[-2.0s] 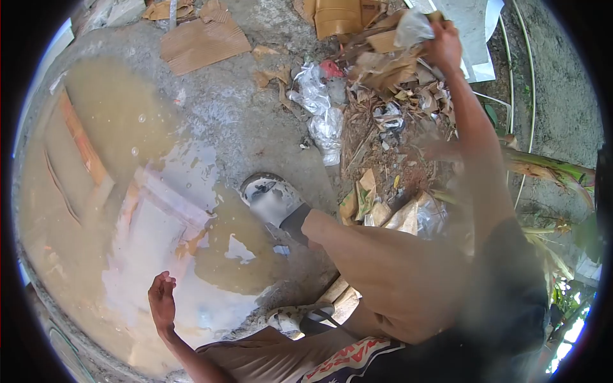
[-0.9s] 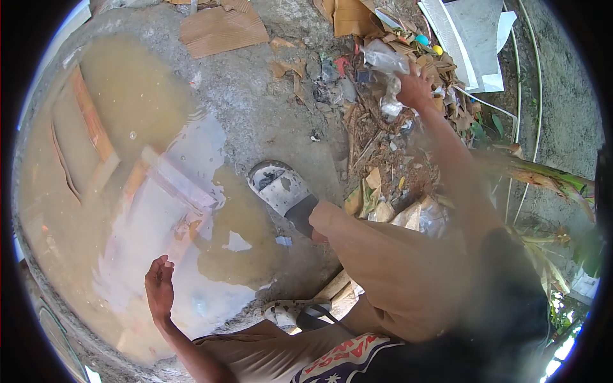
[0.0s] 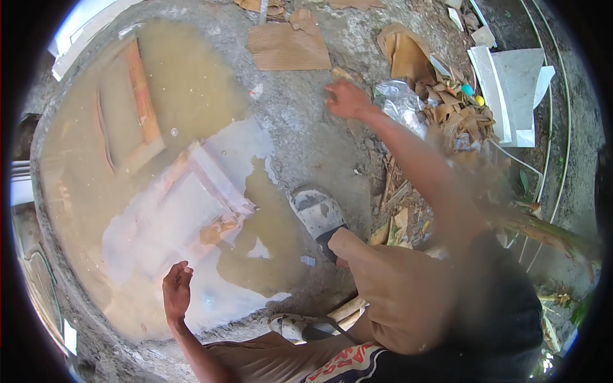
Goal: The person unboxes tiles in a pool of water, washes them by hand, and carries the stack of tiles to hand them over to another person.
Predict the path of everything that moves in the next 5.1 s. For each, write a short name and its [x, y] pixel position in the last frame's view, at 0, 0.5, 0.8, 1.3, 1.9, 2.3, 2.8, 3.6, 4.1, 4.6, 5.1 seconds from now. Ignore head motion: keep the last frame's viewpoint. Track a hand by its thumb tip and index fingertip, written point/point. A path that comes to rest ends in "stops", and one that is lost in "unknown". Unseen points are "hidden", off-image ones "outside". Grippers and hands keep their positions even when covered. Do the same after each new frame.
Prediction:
stack of white ceramic tiles: [187, 206] [187, 206] [187, 206] [187, 206] [189, 214] [189, 214] [190, 215] [191, 223] [196, 217] [205, 228] [210, 236]
small ragged cardboard scrap: [335, 91] [270, 55] hidden hidden hidden hidden hidden hidden hidden hidden hidden
flat brown cardboard sheet: [289, 46] [287, 43] [340, 24] [349, 41] stops
clear packing tape strip: hidden hidden hidden hidden hidden [160, 237] [174, 246] [180, 248] [180, 242] [181, 249] [192, 261]
taped cardboard end cap: hidden hidden hidden hidden hidden hidden hidden [219, 194] [222, 194] [244, 224] [249, 238]
wet folded cardboard edge wrap: hidden hidden hidden hidden hidden hidden hidden [197, 277] [206, 261] [206, 278] [210, 287]
long wet corrugated cardboard strip: hidden hidden hidden hidden hidden hidden hidden [148, 228] [156, 211] [171, 217] [171, 228]
left hand: [187, 271]/[187, 265] [177, 291]/[177, 286] [160, 284]/[160, 283] [200, 240]/[184, 237] [179, 247]/[177, 249] [173, 252]/[183, 249] [181, 253]/[194, 252] [211, 257]/[214, 268] [219, 237]/[226, 240] [221, 262]/[234, 262] [222, 275]/[230, 270]
right hand: [329, 102]/[328, 91] [270, 65]/[267, 61] [362, 27]/[376, 22] [219, 202]/[206, 198] [218, 250]/[219, 242] [211, 259]/[218, 250] [198, 240]/[194, 230] [180, 189]/[177, 164] [174, 174]/[182, 154] [198, 190]/[216, 172] [203, 201]/[218, 186]

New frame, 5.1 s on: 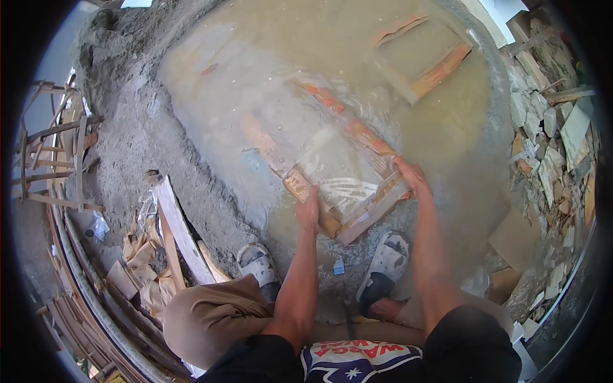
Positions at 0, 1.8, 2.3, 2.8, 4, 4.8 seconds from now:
stack of white ceramic tiles: [321, 158] hidden hidden [231, 53] [244, 34] [232, 45]
clear packing tape strip: [314, 148] hidden hidden [241, 68] [259, 65] [263, 62]
taped cardboard end cap: [374, 211] hidden hidden [166, 41] outside outside
wet folded cardboard edge wrap: [285, 172] hidden hidden [201, 100] [193, 99] [190, 99]
long wet corrugated cardboard strip: [350, 123] hidden hidden [291, 42] [283, 10] [279, 8]

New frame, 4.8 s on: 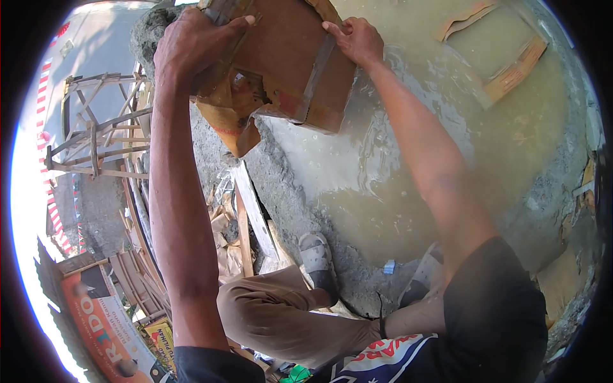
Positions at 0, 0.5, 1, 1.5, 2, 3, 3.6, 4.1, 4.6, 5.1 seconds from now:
stack of white ceramic tiles: [283, 59] [288, 62] [280, 68] [292, 78] [271, 80] [269, 60] [271, 70] [265, 109] [238, 115] [225, 78]
clear packing tape strip: [316, 75] [317, 78] [318, 94] [343, 144] [402, 182] [387, 189] stops
taped cardboard end cap: [218, 24] [223, 25] [217, 46] [215, 48] [214, 50] [213, 22] [218, 27] [204, 44] [187, 46] [130, 58]
wet folded cardboard edge wrap: [251, 110] [252, 111] [247, 119] [273, 117] [261, 121] [225, 106] [254, 120] [251, 130] [236, 148] [224, 101]
long wet corrugated cardboard strip: [326, 11] [332, 21] [341, 33] [350, 48] [328, 51] [307, 36] [308, 35] hidden hidden hidden
left hand: [250, 24]/[213, 29] [248, 22]/[213, 31] [247, 18]/[208, 33] [234, 25]/[202, 46] [220, 18]/[201, 36] [189, 12]/[185, 34] [191, 8]/[195, 23] [184, 7]/[219, 11] [159, 107]/[195, 70] [235, 99]/[219, 87]
right hand: [325, 28]/[346, 28] [333, 31]/[347, 28] [340, 48]/[337, 50] [360, 158]/[359, 168] [460, 139]/[454, 141] [227, 121]/[243, 91] [276, 171]/[287, 166] [168, 61]/[194, 48] [178, 56]/[196, 38] [84, 38]/[96, 25]

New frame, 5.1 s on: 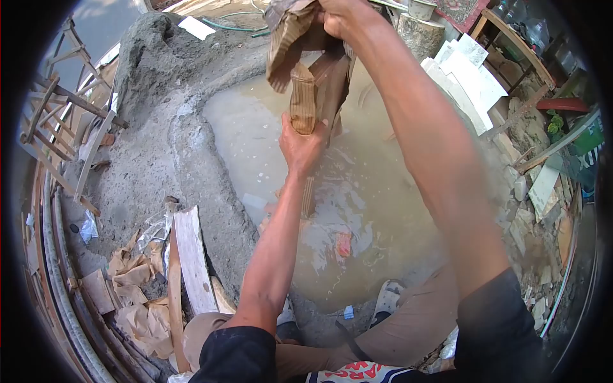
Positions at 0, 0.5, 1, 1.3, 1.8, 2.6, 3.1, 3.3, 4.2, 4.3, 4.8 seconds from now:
stack of white ceramic tiles: [321, 105] [323, 76] [329, 82] [336, 94] [336, 111] [336, 119] [336, 117] [328, 115] [315, 118] [316, 125] [329, 109]
taped cardboard end cap: [295, 34] [379, 44] [370, 67] [374, 74] [395, 181] [449, 244] hidden hidden hidden hidden hidden
wet folded cardboard edge wrap: [304, 120] [288, 77] [316, 74] [329, 81] [336, 133] [343, 161] [365, 156] [364, 149] [293, 206] [279, 222] [272, 222]
long wet corrugated cardboard strip: hidden hidden hidden [350, 98] [361, 110] [365, 113] [365, 119] [359, 119] [336, 125] [336, 129] hidden
left hand: [327, 122]/[298, 108] [326, 85]/[306, 79] [329, 85]/[312, 79] [332, 86]/[314, 78] [329, 87]/[307, 77] [309, 90]/[298, 84] [322, 107]/[297, 81] [319, 107]/[296, 84] [272, 222]/[268, 226] [258, 241]/[252, 244] [289, 208]/[282, 193]
right hand: outside [402, 27]/[412, 21] [343, 38]/[347, 29] [361, 34]/[362, 37] [400, 167]/[403, 167] [454, 259]/[453, 248] [439, 179]/[443, 158] [347, 74]/[360, 59] [317, 59]/[353, 42] [319, 59]/[354, 42] [332, 60]/[356, 48]

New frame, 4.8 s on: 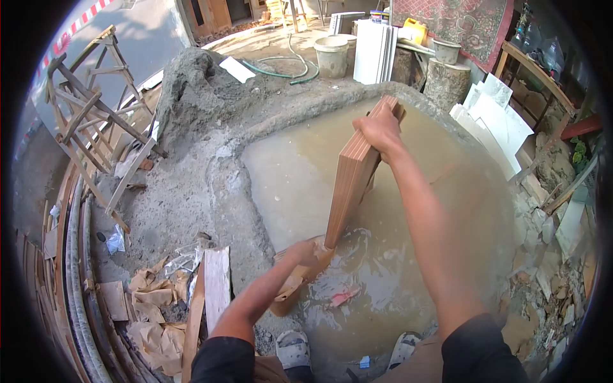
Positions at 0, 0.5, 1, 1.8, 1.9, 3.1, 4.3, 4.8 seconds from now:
stack of white ceramic tiles: [359, 172] [365, 169] [369, 170] [400, 177] [404, 181] [422, 232] [406, 231] [404, 225]
wet folded cardboard edge wrap: [299, 276] [343, 292] stops
long wet corrugated cardboard strip: hidden hidden hidden [352, 186] [359, 190] [385, 210] [362, 214] [360, 205]
left hand: [318, 261]/[312, 245] [330, 217]/[334, 221] [345, 202]/[351, 208] [362, 224]/[370, 222] [367, 226]/[375, 223] [361, 269]/[352, 272] [362, 216]/[362, 215] [319, 202]/[319, 205]
right hand: [363, 124]/[385, 110] [377, 129]/[394, 115] [379, 129]/[400, 110] [403, 135]/[401, 130] [410, 139]/[406, 136] [435, 198]/[432, 160] [423, 201]/[417, 165] [428, 187]/[424, 156]

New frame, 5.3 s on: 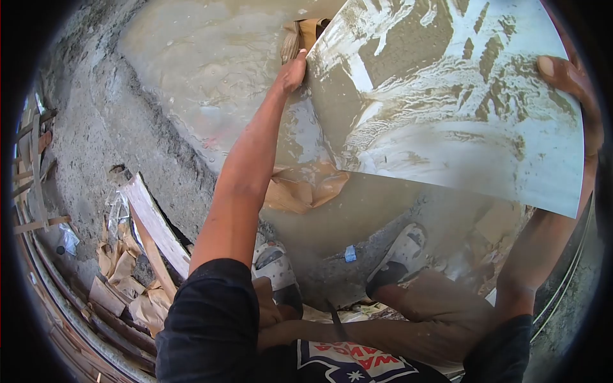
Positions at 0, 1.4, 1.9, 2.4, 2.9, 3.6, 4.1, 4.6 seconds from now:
stack of white ceramic tiles: [445, 101] [473, 133] [480, 108] [466, 106] [466, 106] [471, 106] [457, 96] [453, 93]
long wet corrugated cardboard strip: [302, 38] [323, 51] stops
left hand: [303, 50]/[304, 60] [287, 111]/[299, 104] outside [228, 106]/[243, 94] [594, 155]/[565, 60] [565, 74]/outside [320, 92]/[308, 82] [309, 78]/[298, 71]

